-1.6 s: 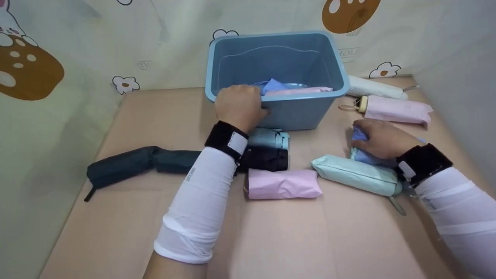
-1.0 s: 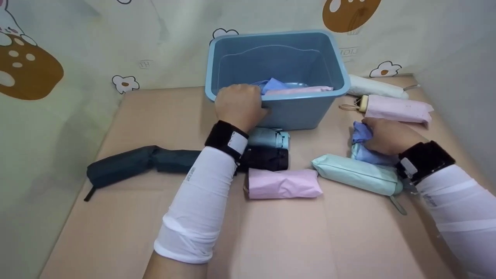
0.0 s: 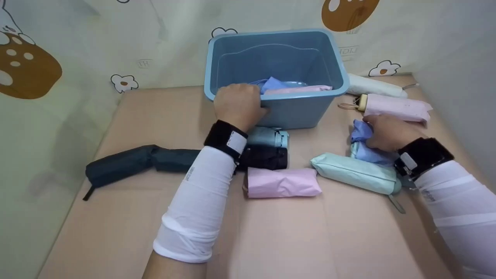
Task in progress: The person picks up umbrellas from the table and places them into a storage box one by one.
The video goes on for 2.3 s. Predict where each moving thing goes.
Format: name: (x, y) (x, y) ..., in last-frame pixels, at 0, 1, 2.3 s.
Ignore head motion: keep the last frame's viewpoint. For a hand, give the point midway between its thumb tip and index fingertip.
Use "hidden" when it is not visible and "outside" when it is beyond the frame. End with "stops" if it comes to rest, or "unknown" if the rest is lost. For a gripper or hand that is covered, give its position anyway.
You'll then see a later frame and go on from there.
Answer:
periwinkle blue folded umbrella: (370, 133) (369, 132) (371, 100)
right hand: (363, 141) (362, 141) (367, 89)

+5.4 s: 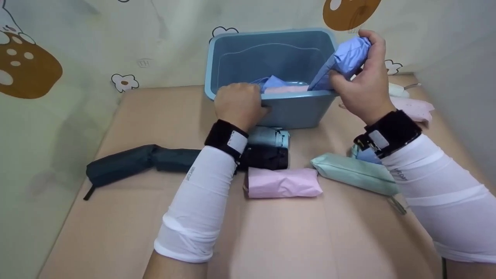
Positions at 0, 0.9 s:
right hand: (343, 55) (337, 66)

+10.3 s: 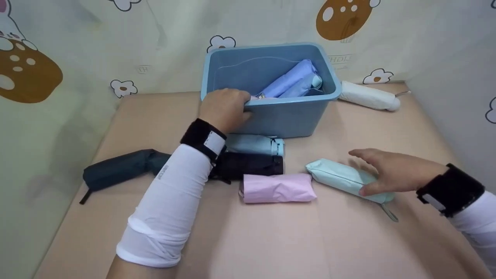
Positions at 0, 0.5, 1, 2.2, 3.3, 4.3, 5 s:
mint green folded umbrella: (349, 181) (350, 178) (348, 175) (323, 76) (281, 90) stops
right hand: (349, 175) (351, 186) (353, 179) (329, 87) (301, 83) (313, 77) (379, 83)

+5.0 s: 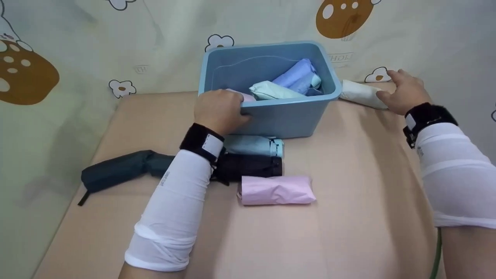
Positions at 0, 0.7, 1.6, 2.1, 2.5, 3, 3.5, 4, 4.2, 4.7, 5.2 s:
white folded umbrella: (366, 95) (361, 91) (359, 93) (357, 98) (367, 75) (327, 45) (280, 74) (274, 86) stops
right hand: (381, 81) (367, 91) (365, 101) (369, 107) (375, 88) (338, 59) (293, 80) (285, 87) (283, 85) (285, 90) (295, 74)

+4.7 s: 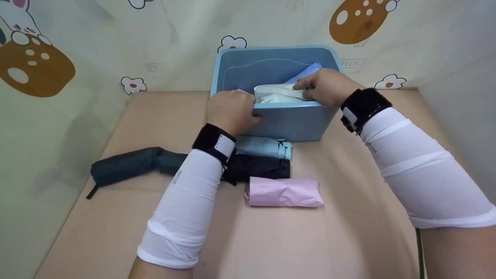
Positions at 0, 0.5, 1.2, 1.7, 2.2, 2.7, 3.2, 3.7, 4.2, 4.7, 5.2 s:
dark green folded umbrella: (125, 167) (125, 167) (125, 167) (125, 167) (133, 162) (137, 162) (138, 161) (130, 139) (177, 95) (246, 75) (279, 81)
left hand: (250, 118) (251, 117) (243, 113) (194, 120) (154, 150) (138, 163) (138, 165) (127, 143) (170, 101) (234, 78) (264, 82)
right hand: (296, 93) (307, 78) (326, 80) stops

